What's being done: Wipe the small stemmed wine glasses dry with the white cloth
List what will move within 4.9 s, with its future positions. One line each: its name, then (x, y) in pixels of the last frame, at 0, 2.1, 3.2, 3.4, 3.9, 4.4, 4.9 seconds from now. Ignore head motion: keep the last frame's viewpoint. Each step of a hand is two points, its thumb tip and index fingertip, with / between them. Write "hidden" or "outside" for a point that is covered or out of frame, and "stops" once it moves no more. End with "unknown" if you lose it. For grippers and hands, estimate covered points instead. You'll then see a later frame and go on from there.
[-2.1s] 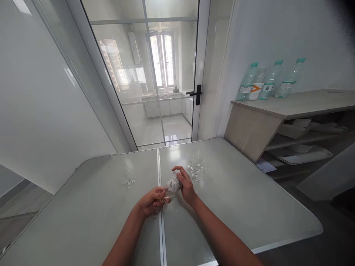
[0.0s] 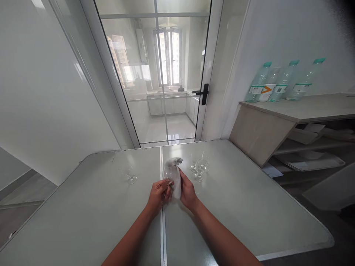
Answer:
white cloth: (175, 176) hidden (163, 195) (162, 206) (168, 189) (172, 184) (173, 192)
small stemmed wine glass: (169, 177) (161, 181) (156, 182) (157, 183) (154, 182) (158, 187) (160, 187)
left hand: (167, 182)/(174, 185) (158, 178)/(159, 172) (159, 180)/(154, 174) (153, 179)/(155, 174) (158, 185)/(150, 173) (165, 191)/(155, 178) (168, 193)/(157, 181)

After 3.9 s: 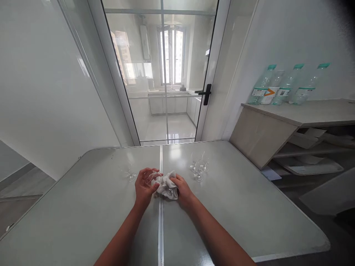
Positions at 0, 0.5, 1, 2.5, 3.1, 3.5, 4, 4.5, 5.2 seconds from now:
white cloth: (168, 187) (171, 182) (172, 190) (182, 205) (218, 193) (217, 191) (209, 204) (167, 185) (176, 169)
small stemmed wine glass: (154, 180) (158, 185) (160, 185) (179, 184) (214, 174) (215, 170) (210, 172) stops
small stemmed wine glass: (131, 172) (131, 172) (131, 172) (131, 172) (131, 172) (128, 170) (128, 168) (152, 176) (164, 172)
left hand: (158, 183)/(150, 171) (165, 189)/(155, 176) (167, 191)/(157, 178) (151, 178)/(151, 173) (117, 178)/(106, 176) (137, 175)/(122, 172) (135, 171)/(131, 169) (162, 177)/(159, 174) (161, 179)/(159, 171)
right hand: (170, 177)/(170, 179) (168, 178)/(170, 176) (168, 179)/(165, 180) (175, 191)/(174, 192) (213, 176)/(214, 181) (211, 175)/(211, 177) (207, 188)/(202, 189) (174, 178)/(174, 175) (182, 172)/(178, 167)

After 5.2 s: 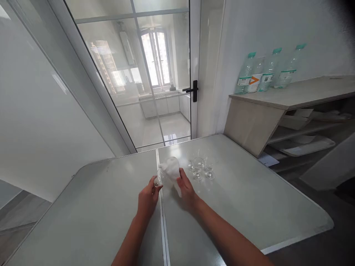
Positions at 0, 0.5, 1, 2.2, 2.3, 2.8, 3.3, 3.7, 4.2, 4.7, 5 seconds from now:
white cloth: (171, 172) (172, 184) (174, 183) (172, 187) (173, 187) (172, 187) (176, 184) (178, 174) (173, 183) (170, 182) (174, 187)
small stemmed wine glass: (161, 176) (170, 184) (171, 183) (169, 184) (169, 185) (169, 185) (172, 184) (162, 174) (169, 180) (168, 186) (171, 189)
left hand: (159, 184)/(157, 176) (168, 193)/(169, 187) (169, 192)/(169, 186) (164, 192)/(165, 181) (165, 192)/(166, 181) (165, 192)/(166, 181) (169, 193)/(169, 181) (162, 184)/(161, 174) (169, 187)/(167, 197) (165, 191)/(167, 194) (168, 195)/(169, 196)
right hand: (178, 174)/(174, 169) (179, 176)/(171, 166) (178, 171)/(171, 171) (172, 176)/(167, 172) (175, 173)/(168, 174) (174, 175)/(167, 171) (177, 173)/(176, 172) (187, 165)/(181, 165) (178, 170)/(164, 177) (168, 185)/(163, 180) (173, 176)/(174, 185)

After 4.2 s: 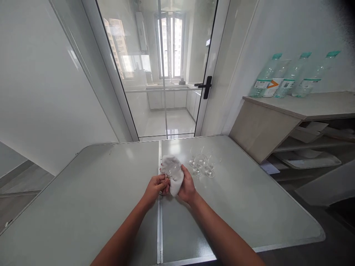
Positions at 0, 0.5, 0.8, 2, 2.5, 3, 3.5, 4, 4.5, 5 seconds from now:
white cloth: (174, 176) (171, 174) (175, 179) (176, 177) (165, 180) (166, 182) (163, 186) (169, 181) (168, 176) (159, 176)
small stemmed wine glass: (171, 172) (168, 178) (172, 181) (176, 177) (168, 169) (166, 168) (161, 179) (158, 176) (154, 179) (167, 186)
left hand: (170, 179)/(167, 188) (165, 182)/(166, 185) (168, 186)/(168, 187) (172, 185)/(172, 189) (168, 183)/(168, 187) (157, 172)/(159, 168) (166, 179)/(160, 168) (162, 180)/(159, 167) (163, 187)/(156, 170) (169, 191)/(166, 175)
right hand: (181, 164)/(166, 168) (168, 177)/(164, 171) (175, 169)/(174, 177) (184, 162)/(174, 170) (166, 177)/(165, 172) (168, 173)/(167, 180) (161, 184)/(161, 186) (172, 171)/(168, 177) (170, 170)/(164, 173) (166, 181)/(167, 179)

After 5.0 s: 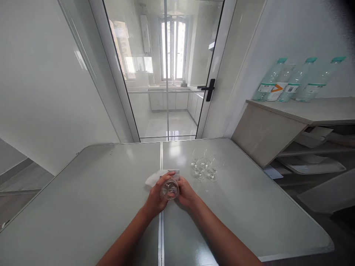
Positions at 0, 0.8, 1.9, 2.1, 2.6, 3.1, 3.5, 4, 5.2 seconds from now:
white cloth: (162, 178) (176, 176) (186, 181) (227, 194) (233, 180) (231, 182) (205, 197) (165, 190) (158, 195)
small stemmed wine glass: (170, 189) (167, 185) (185, 176) (227, 182) (226, 164) (222, 165) stops
left hand: (172, 194)/(169, 177) (171, 190)/(165, 174) (161, 183)/(164, 172) (164, 181)/(168, 186) (178, 198)/(168, 206) (178, 197)/(168, 205) (172, 181)/(175, 186) (166, 179)/(163, 180) (160, 179)/(164, 181)
right hand: (169, 184)/(170, 181) (170, 179)/(172, 173) (180, 181)/(175, 179) (211, 178)/(210, 176) (223, 168)/(225, 172) (220, 168)/(221, 167) (213, 176)/(201, 175) (174, 181)/(170, 177) (169, 191)/(168, 184)

